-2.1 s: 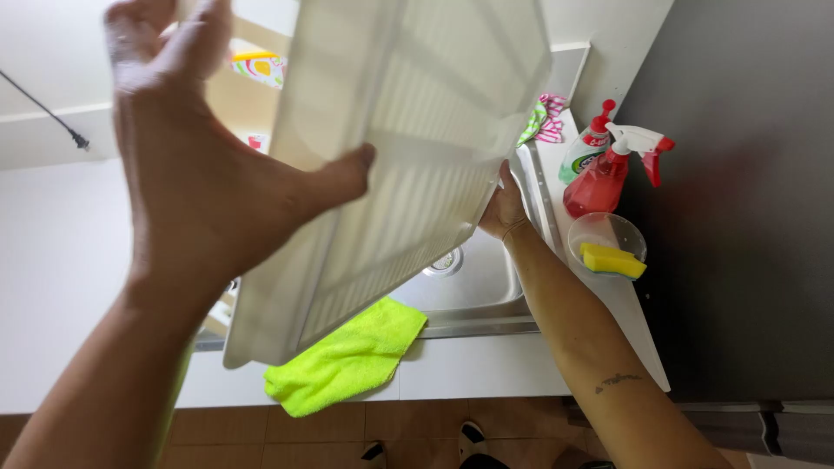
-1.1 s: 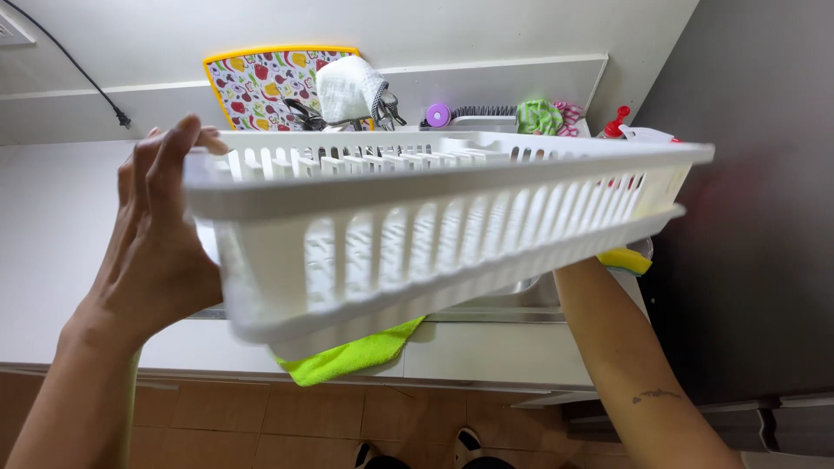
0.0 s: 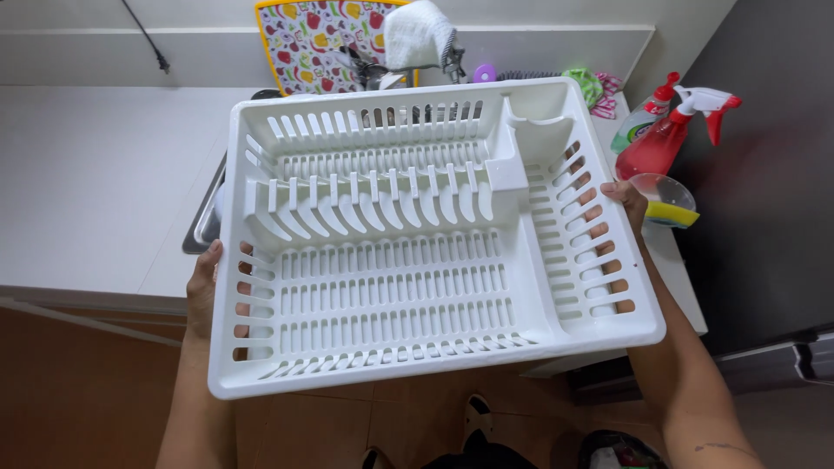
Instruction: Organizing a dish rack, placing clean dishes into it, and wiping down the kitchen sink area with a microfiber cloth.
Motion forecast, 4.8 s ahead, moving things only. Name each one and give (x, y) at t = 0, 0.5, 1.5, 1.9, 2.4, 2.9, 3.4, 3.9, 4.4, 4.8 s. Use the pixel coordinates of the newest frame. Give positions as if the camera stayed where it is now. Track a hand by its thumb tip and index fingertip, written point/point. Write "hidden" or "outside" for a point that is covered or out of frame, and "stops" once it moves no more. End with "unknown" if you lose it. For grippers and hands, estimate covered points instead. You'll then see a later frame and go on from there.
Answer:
white plastic dish rack with drip tray: (424, 237) (168, 310) outside (54, 187) (116, 160) (116, 157) (123, 148) (114, 148) (118, 132) (118, 132)
left hand: (218, 248)/(250, 252) outside outside outside (21, 154)/(40, 164) (26, 156)/(46, 144) (37, 159)/(57, 146) (41, 149)/(56, 144) (56, 144)/(56, 123) (138, 180)/(144, 163)
right hand: (613, 191)/(585, 176) (361, 220)/(355, 215) (116, 160)/(116, 153) (146, 130)/(159, 133) (205, 113)/(223, 113) (165, 72)/(177, 72) (203, 154)/(224, 139) (205, 160)/(213, 141) (151, 168)/(156, 172) (188, 188)/(193, 202)

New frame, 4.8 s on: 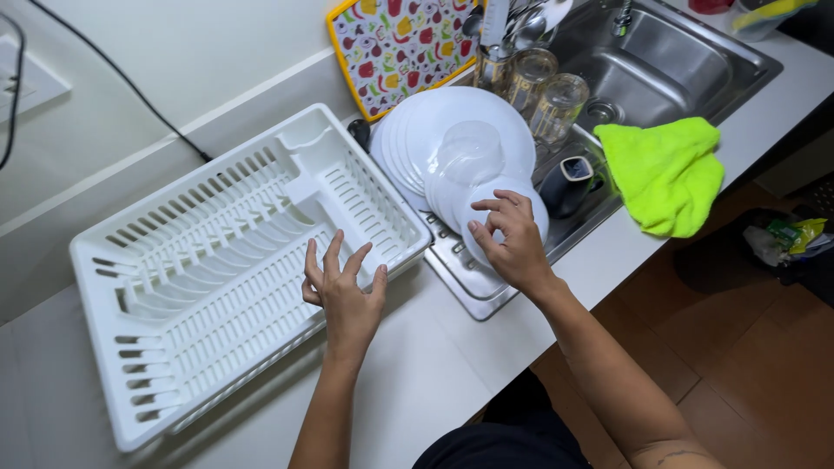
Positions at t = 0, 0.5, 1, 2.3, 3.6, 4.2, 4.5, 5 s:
gold-patterned drinking glass: (558, 108) (536, 116) (546, 117) (315, 242) (317, 281) (311, 276) stops
left hand: (384, 272)/(372, 250) (535, 169)/(524, 142) (540, 156)/(521, 124) (277, 332)/(254, 329) (288, 318)/(281, 314) (477, 219)/(459, 201) (559, 142)/(531, 112) (547, 109)/(512, 81)
right hand: (470, 231)/(486, 242) (533, 124)/(563, 76) (535, 125)/(569, 73) (305, 256)/(310, 197) (329, 308)/(299, 242) (494, 202)/(484, 159) (550, 126)/(556, 79) (519, 102)/(539, 47)

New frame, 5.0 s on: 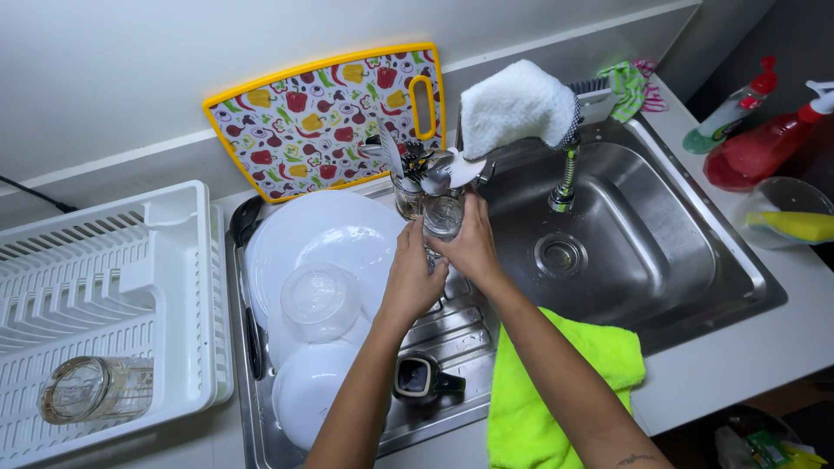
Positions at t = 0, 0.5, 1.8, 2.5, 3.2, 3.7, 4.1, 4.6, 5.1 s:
gold-patterned drinking glass: (95, 390) (95, 390) hidden (42, 398) (38, 395) (24, 417) stops
gold-patterned drinking glass: (443, 219) (456, 232) outside (66, 390) (92, 394) stops
clear plastic container: (319, 300) (319, 300) (319, 300) (319, 300) (319, 300) (319, 300) (319, 300) (310, 297) (315, 274)
stack of white bowls: (317, 384) (317, 384) (317, 384) (317, 384) (317, 384) (307, 384) (325, 373) (326, 372) (334, 363)
left hand: (444, 261)/(415, 216) (440, 267)/(421, 220) outside (67, 419)/(5, 359) (77, 431)/(8, 356) (270, 434)/(248, 375) (301, 396)/(294, 369) (314, 393)/(288, 377) (325, 388)/(291, 371)
right hand: (424, 237)/(465, 182) (438, 240)/(473, 189) outside (64, 427)/(44, 353) (104, 417)/(118, 349) (320, 402)/(371, 357) (330, 419)/(374, 363) (314, 336)/(327, 269) (317, 313)/(329, 228)

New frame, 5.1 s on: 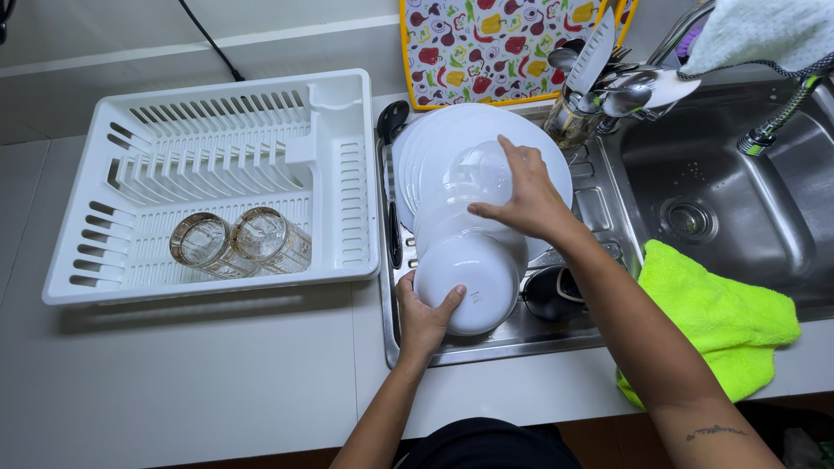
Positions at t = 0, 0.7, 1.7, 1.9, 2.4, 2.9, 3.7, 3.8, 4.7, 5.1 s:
clear plastic container: (480, 180) (581, 224) (602, 233) stops
stack of white bowls: (465, 271) (468, 262) (466, 258) (466, 258) (461, 271) (460, 274) (463, 281) (464, 281) (450, 279) (302, 261)
left hand: (463, 288)/(419, 270) (461, 270)/(414, 252) (464, 269)/(417, 248) (461, 272)/(418, 248) (471, 306)/(416, 275) (479, 317)/(410, 287) (490, 328)/(407, 269) (488, 326)/(409, 269) (459, 326)/(386, 262) (294, 320)/(210, 232)
right hand: (472, 218)/(501, 139) (560, 240)/(612, 188) (494, 277)/(506, 195) (494, 278)/(503, 202) (503, 305)/(493, 218) (509, 315)/(492, 235) (514, 321)/(490, 244) (515, 320)/(492, 244) (491, 323)/(482, 234) (346, 308)/(354, 215)

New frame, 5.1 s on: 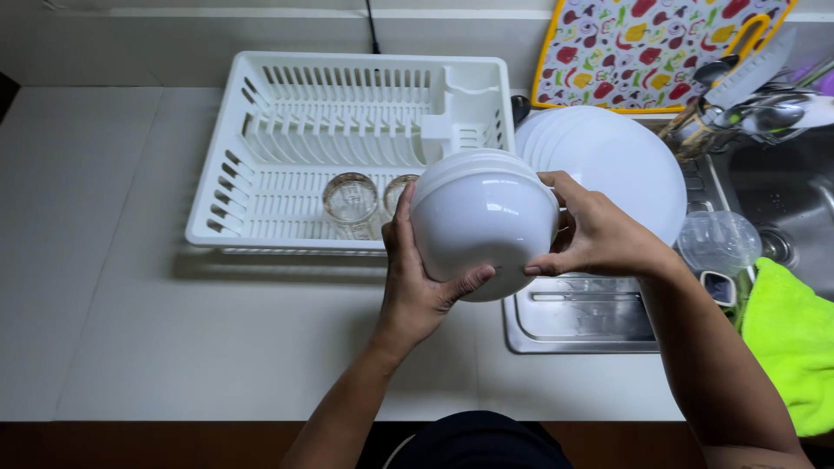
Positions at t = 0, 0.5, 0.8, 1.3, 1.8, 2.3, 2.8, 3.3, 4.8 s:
stack of white bowls: (482, 224) (243, 156) (260, 189) (254, 194) (247, 194) (252, 196) (257, 193) (243, 187) (228, 195)
left hand: (494, 275)/(408, 183) (217, 165)/(157, 121) (228, 179)/(184, 155) (232, 186)/(178, 157) (226, 186)/(177, 159) (237, 197)/(177, 149) (240, 198)/(189, 152) (243, 200)/(190, 151) (389, 230)/(382, 236)
right hand: (527, 272)/(528, 187) (256, 160)/(274, 134) (243, 150)/(268, 183) (235, 149)/(259, 186) (226, 144)/(250, 191) (244, 152)/(267, 188) (244, 147)/(280, 175) (254, 143)/(289, 160) (448, 222)/(456, 213)

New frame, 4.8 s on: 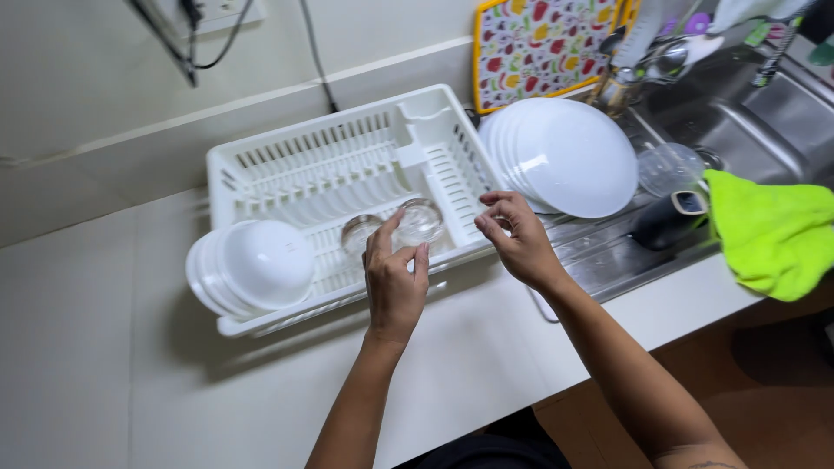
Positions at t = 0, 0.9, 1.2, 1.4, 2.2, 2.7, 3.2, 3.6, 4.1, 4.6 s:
gold-patterned drinking glass: (417, 225) (417, 225) (417, 225) (417, 225) (417, 225) (417, 225) (417, 225) (417, 225) (417, 225) (399, 231)
black mug: (671, 218) (690, 228) (695, 220) (702, 213) (338, 227) (278, 228) (291, 258) (288, 265) (301, 284) (313, 276)
left hand: (426, 248)/(421, 256) (627, 250)/(617, 225) (637, 252)/(626, 223) (627, 254)/(615, 226) (289, 310)/(289, 294) (314, 305)/(311, 290) (344, 299)/(329, 279) (290, 293)/(287, 280) (289, 287)/(282, 270) (334, 274)/(305, 246)
right hand: (476, 221)/(477, 213) (658, 261)/(675, 203) (653, 250)/(674, 209) (662, 242)/(685, 203) (357, 247)/(367, 183) (305, 247)/(299, 192) (327, 268)/(304, 231) (331, 271)/(292, 251) (314, 270)/(288, 256) (365, 221)/(378, 213)

